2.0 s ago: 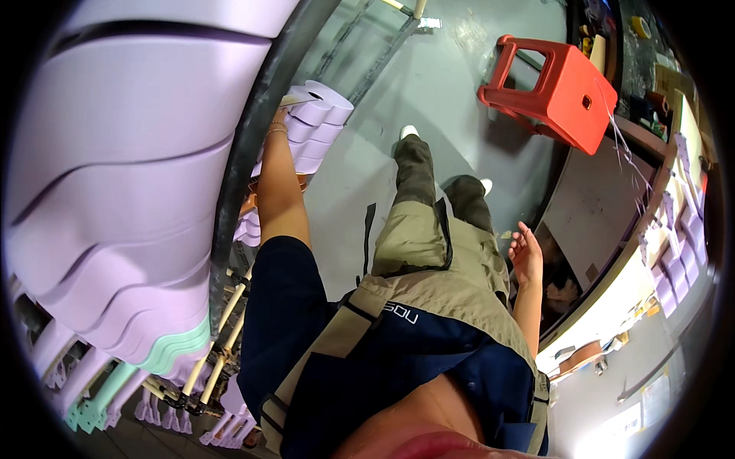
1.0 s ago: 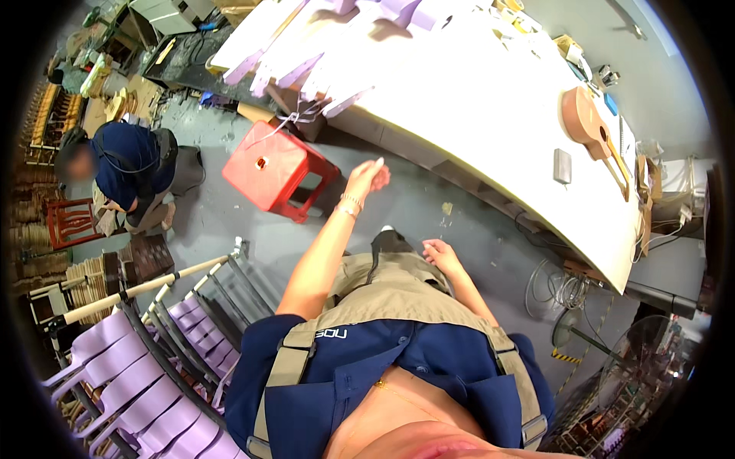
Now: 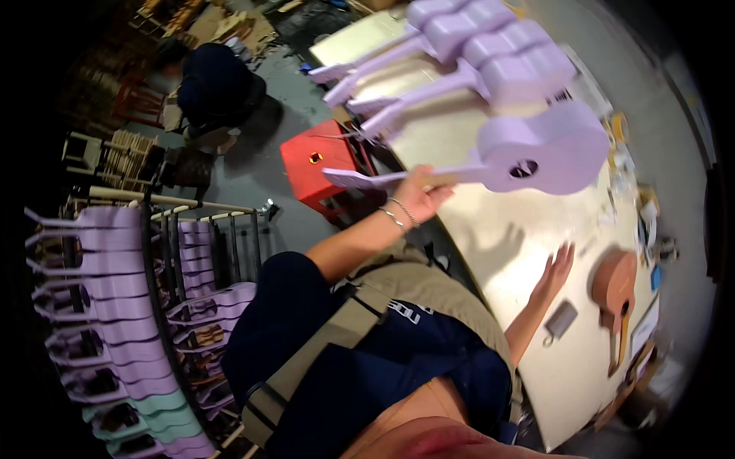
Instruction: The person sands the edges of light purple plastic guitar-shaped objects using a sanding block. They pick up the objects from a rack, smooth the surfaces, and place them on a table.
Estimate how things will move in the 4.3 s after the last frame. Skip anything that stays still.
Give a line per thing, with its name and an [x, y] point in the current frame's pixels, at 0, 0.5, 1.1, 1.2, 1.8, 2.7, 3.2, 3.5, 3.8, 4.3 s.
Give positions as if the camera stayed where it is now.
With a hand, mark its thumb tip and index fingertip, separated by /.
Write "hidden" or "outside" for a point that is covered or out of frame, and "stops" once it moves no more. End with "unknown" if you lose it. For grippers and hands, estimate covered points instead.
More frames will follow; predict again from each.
light purple ukulele: [511, 156] [483, 215] [490, 222] [496, 216] [500, 211] [491, 209] [474, 205] [465, 213] [468, 218] [468, 209]
left hand: [427, 167]/[442, 173] [356, 172]/[372, 165] [391, 167]/[404, 152] [376, 152]/[389, 143] [390, 130]/[406, 127] [465, 203]/[462, 152] [391, 158]/[382, 128] [349, 152]/[367, 148] [375, 181]/[381, 174] [348, 152]/[360, 148]
right hand: [561, 259]/[572, 246] [545, 235]/[535, 228] [527, 254]/[512, 240] [532, 257]/[510, 239] [545, 263]/[517, 237] [497, 262]/[507, 251] [496, 259]/[505, 249] [491, 255]/[526, 229] [478, 277]/[532, 217] [516, 259]/[531, 218]

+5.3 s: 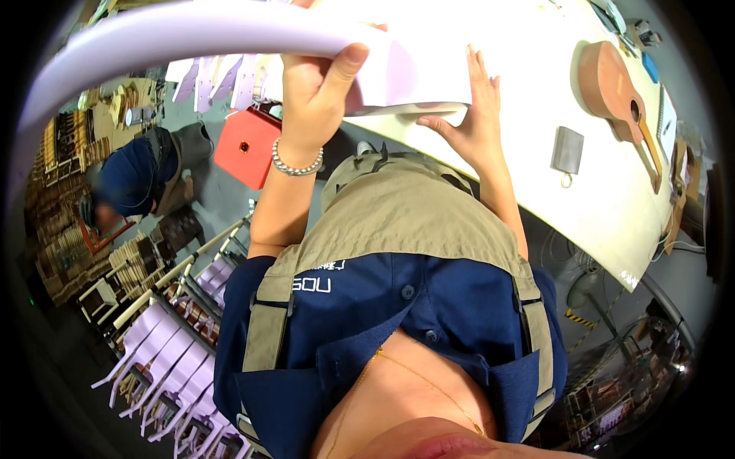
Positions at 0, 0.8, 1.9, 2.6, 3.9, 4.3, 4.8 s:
light purple ukulele: [385, 63] [333, 68] [358, 71] [357, 65] [356, 72] [353, 73] [358, 78]
left hand: [368, 48]/[364, 13] [226, 80]/[232, 65] [259, 76]/[269, 62] [241, 86]/[256, 71] [274, 89]/[283, 73] stops
right hand: [420, 119]/[468, 51] [472, 100]/[455, 83] [378, 140]/[419, 75] [496, 103]/[496, 81] [452, 135]/[475, 100] [355, 151]/[382, 90] [447, 123]/[470, 100]

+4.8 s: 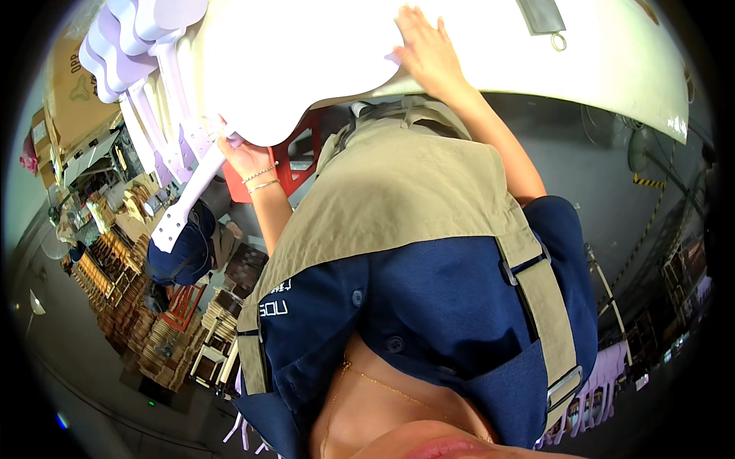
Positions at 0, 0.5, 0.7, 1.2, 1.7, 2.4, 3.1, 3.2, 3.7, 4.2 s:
right hand: [387, 53]/[392, 16] [377, 51]/[383, 44] [377, 51]/[381, 45] [382, 52]/[391, 45] [376, 50]/[380, 44] [404, 49]/[403, 46] [387, 69]/[393, 66] [388, 70]/[394, 67] [336, 106]/[333, 45] [387, 14]/outside

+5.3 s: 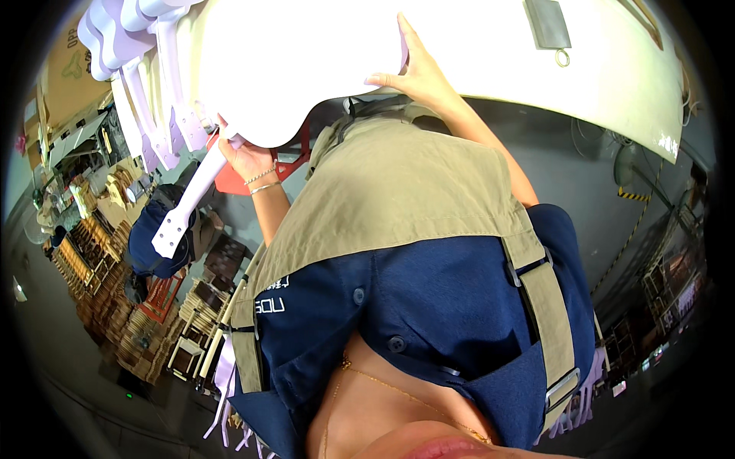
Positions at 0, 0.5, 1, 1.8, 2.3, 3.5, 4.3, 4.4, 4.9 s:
light purple ukulele: [283, 69] [280, 70] [281, 66] [259, 91] [258, 91] [277, 86] [270, 86] [272, 88] [291, 96]
left hand: [222, 132]/[220, 115] [217, 134]/[217, 115] [213, 136]/[217, 117] [171, 182]/[179, 160] [173, 190]/[182, 167] [173, 166]/[179, 127] [171, 145]/[170, 110] [174, 149]/[169, 109] [179, 163]/[173, 131]
right hand: [380, 55]/[396, 15] [332, 81]/[338, 23] [340, 38]/outside [465, 4]/outside [490, 10]/outside [493, 14]/outside [432, 69]/[432, 38] [432, 68]/[433, 36] [431, 50]/[438, 22]

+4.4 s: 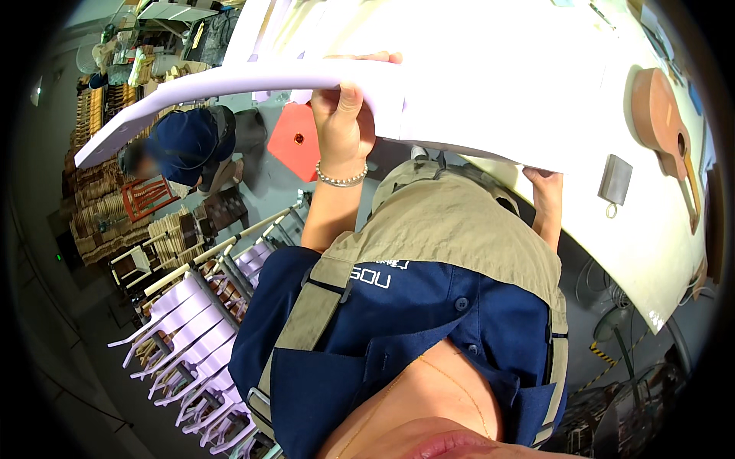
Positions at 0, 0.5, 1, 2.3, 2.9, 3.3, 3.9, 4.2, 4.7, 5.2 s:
light purple ukulele: [419, 106] [429, 123] [446, 84] [484, 97] [499, 105] [506, 117] [502, 109] [499, 109] [508, 120] [501, 103]
small roll of tape: [611, 211] [611, 211] [611, 211] hidden [572, 93] [581, 91] [646, 103] [598, 52] [559, 51] hidden
left hand: [347, 89]/[357, 56] [343, 103]/[349, 75] [367, 20]/[390, 11] outside [522, 58]/[523, 33] [525, 68]/[526, 50] [508, 53]/[498, 43] [510, 46]/[503, 37] [516, 35]/[511, 1] [472, 8]/outside
right hand: [521, 168]/[534, 145] [530, 155]/[545, 137] [509, 166]/[513, 159] [584, 178]/[582, 178] [552, 103]/[552, 98] [548, 79]/[561, 74] [638, 81]/[644, 71] [534, 61]/[554, 49] [517, 77]/[525, 67] [543, 55]/[558, 45]

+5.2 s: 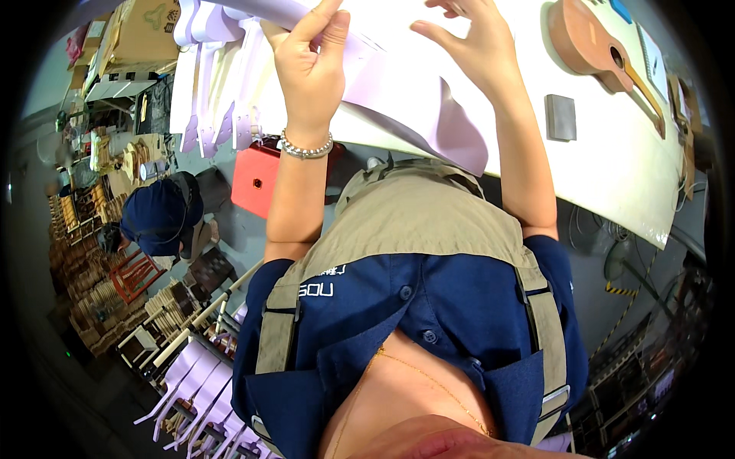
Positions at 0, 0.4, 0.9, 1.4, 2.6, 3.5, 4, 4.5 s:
light purple ukulele: [393, 86] [362, 77] [364, 99] [364, 107] [364, 107] [364, 107] [364, 107] [373, 108]
small roll of tape: hidden hidden hidden hidden [396, 149] [585, 162] [581, 157] [581, 157]
left hand: [338, 15]/outside [288, 18]/outside [268, 103]/[272, 99] [306, 139]/[324, 154] [405, 159]/[397, 155] [434, 95]/[423, 83] [310, 160]/[323, 164] [275, 156]/[280, 144]
right hand: [426, 27]/[438, 11] [515, 115]/[488, 112] [509, 99]/[478, 86] [466, 130]/[473, 106] [430, 154]/[432, 151] [584, 159]/[597, 153] [495, 69]/[472, 65] [507, 87]/[478, 77]

